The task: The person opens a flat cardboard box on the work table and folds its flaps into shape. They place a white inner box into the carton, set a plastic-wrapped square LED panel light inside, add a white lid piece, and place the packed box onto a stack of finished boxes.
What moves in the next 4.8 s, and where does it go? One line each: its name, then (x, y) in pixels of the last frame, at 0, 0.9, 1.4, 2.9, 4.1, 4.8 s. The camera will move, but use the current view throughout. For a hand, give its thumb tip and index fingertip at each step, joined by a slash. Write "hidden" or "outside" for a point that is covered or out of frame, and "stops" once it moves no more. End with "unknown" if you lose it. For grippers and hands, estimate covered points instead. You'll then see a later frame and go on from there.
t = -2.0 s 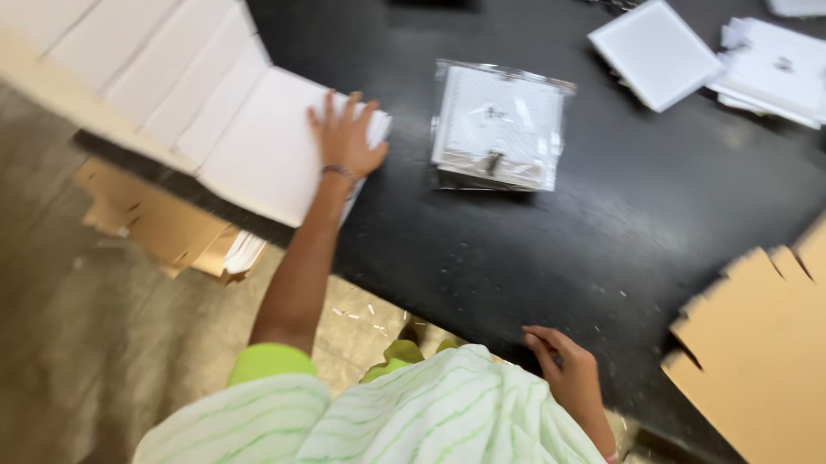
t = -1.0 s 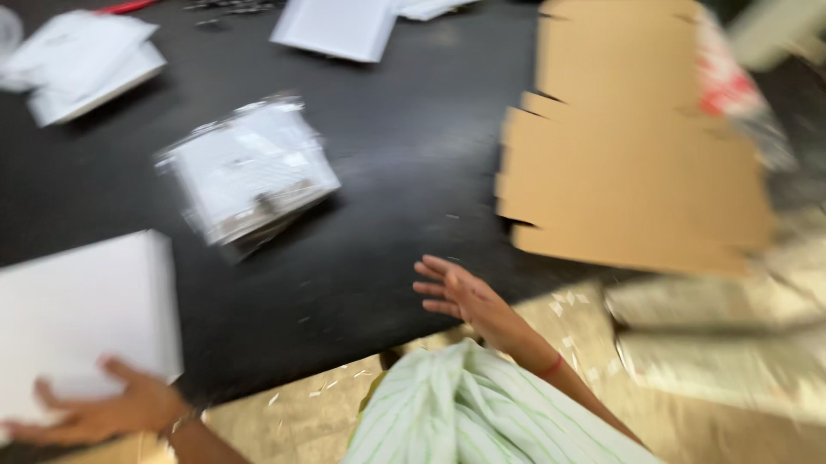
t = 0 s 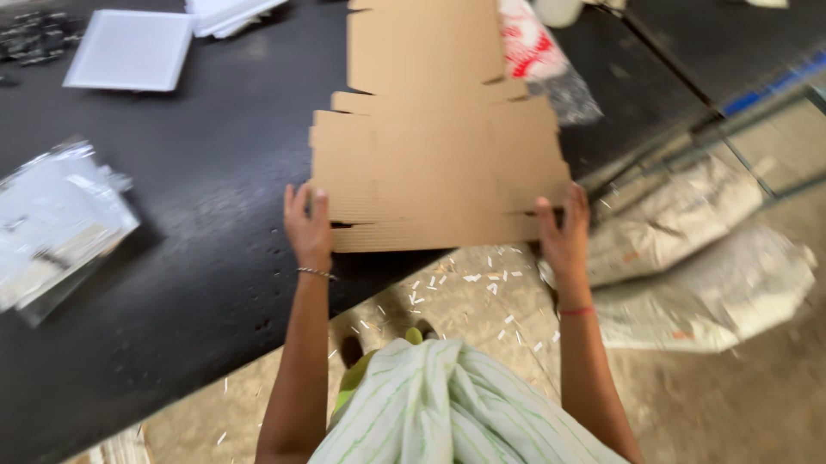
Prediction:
brown cardboard folding box with white outside: (435, 148) (425, 126) (417, 135) (416, 144) (410, 170) (400, 169)
left hand: (321, 192)/(305, 183) (328, 200)/(331, 192) (391, 209)/(376, 167) (383, 137)/(374, 118) (258, 171)/(280, 186) (367, 256)/(363, 228)
right hand: (541, 202)/(571, 183) (577, 199)/(558, 183) (490, 192)/(493, 182) (456, 142)/(465, 113) (586, 160)/(550, 165) (403, 286)/(406, 261)

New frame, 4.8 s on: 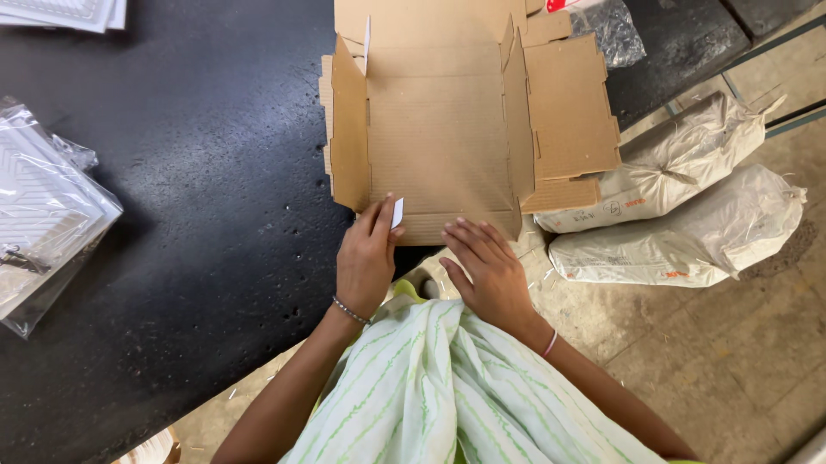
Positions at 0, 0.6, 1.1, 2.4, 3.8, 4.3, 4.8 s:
brown cardboard folding box with white outside: (432, 129) (442, 110) (448, 117) (447, 139) (455, 111) (454, 112) (501, 86)
left hand: (398, 229)/(392, 198) (270, 131)/(300, 111) (344, 32)/(381, 52) (325, 112)/(367, 114) (403, 97)/(353, 79) (379, 99)/(351, 74) (476, 165)/(461, 136)
right hand: (444, 261)/(446, 235) (471, 205)/(462, 197) (474, 236)/(470, 224) (520, 70)/(506, 85) (450, 209)/(446, 196) (411, 208)/(428, 177) (498, 174)/(505, 160)

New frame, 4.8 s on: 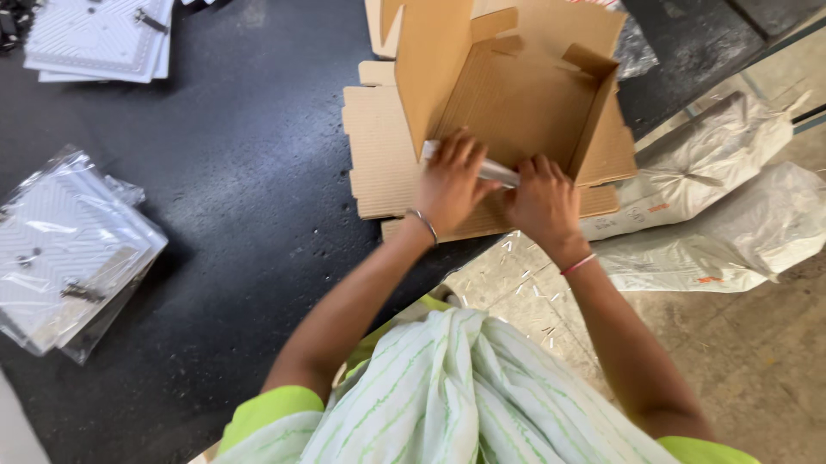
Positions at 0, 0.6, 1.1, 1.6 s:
brown cardboard folding box with white outside: (516, 103) (514, 107) (476, 115) (456, 114)
left hand: (496, 180)/(480, 153) (499, 178)/(469, 172) (424, 131)/(409, 104) (366, 154)/(389, 140)
right hand: (518, 188)/(524, 173) (496, 180)/(520, 181) (567, 143)/(551, 123) (561, 179)/(538, 145)

